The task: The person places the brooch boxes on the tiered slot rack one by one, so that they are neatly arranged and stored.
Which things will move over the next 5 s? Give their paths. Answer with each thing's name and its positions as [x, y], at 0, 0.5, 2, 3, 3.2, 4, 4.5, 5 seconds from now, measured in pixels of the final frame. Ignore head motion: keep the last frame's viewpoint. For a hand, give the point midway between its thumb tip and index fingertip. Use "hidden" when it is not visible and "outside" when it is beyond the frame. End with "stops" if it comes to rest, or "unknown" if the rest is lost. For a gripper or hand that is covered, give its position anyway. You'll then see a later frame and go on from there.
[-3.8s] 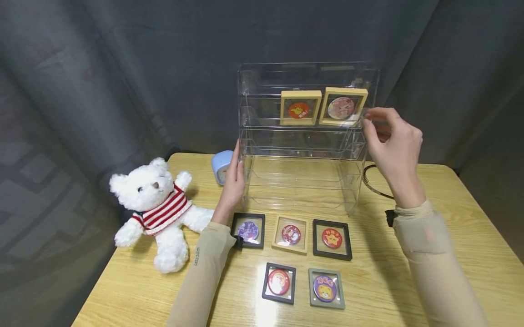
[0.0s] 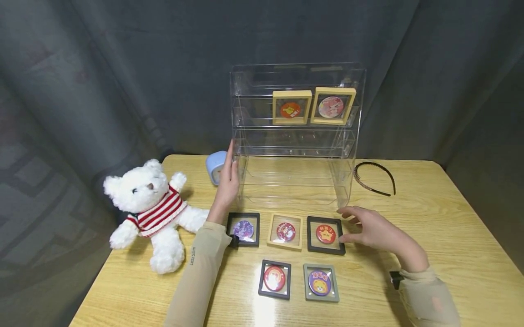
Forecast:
black brooch box with red paw badge: [326, 235] [326, 235] [325, 232] [325, 229] [325, 228] [326, 228] [326, 222] [326, 216]
right hand: [342, 229] [340, 236] [336, 237] [335, 231] [336, 229] [339, 218] [340, 213] [342, 208]

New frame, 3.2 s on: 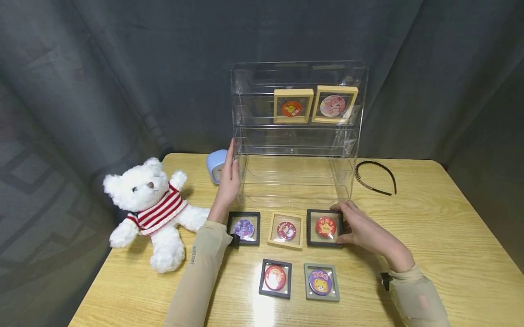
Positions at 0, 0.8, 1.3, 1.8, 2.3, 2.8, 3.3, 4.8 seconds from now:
black brooch box with red paw badge: [326, 228] [327, 228] [327, 221] [327, 215] [328, 213] [328, 211] [327, 205] [310, 181]
right hand: [338, 228] [340, 218] [341, 213] [343, 208] [345, 205] [346, 204] [344, 199] [329, 173]

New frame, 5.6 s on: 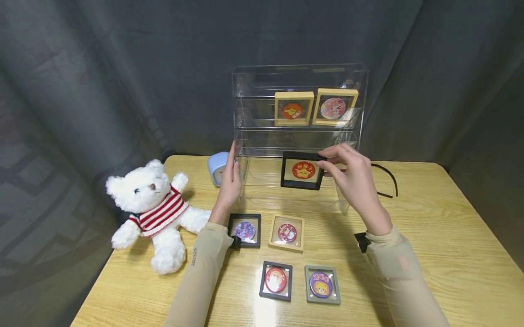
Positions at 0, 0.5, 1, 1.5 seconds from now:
black brooch box with red paw badge: [303, 171] [300, 162] [295, 155] [292, 146]
right hand: [323, 161] [320, 151] [315, 146] [311, 135]

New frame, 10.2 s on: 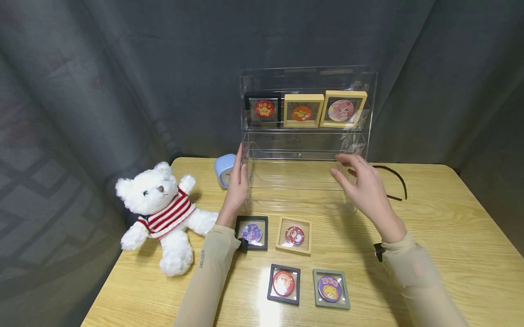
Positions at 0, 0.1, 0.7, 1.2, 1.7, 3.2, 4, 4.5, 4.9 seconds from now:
right hand: [338, 165] [335, 170] [320, 188] [311, 199] [306, 211] [299, 233] [300, 237] stops

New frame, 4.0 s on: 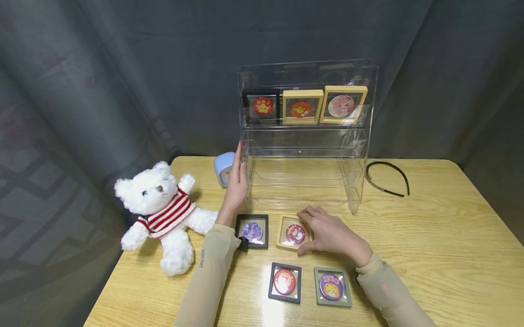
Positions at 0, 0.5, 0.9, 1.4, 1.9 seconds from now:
right hand: [301, 236] [302, 237] [304, 234] [305, 231] [308, 225]

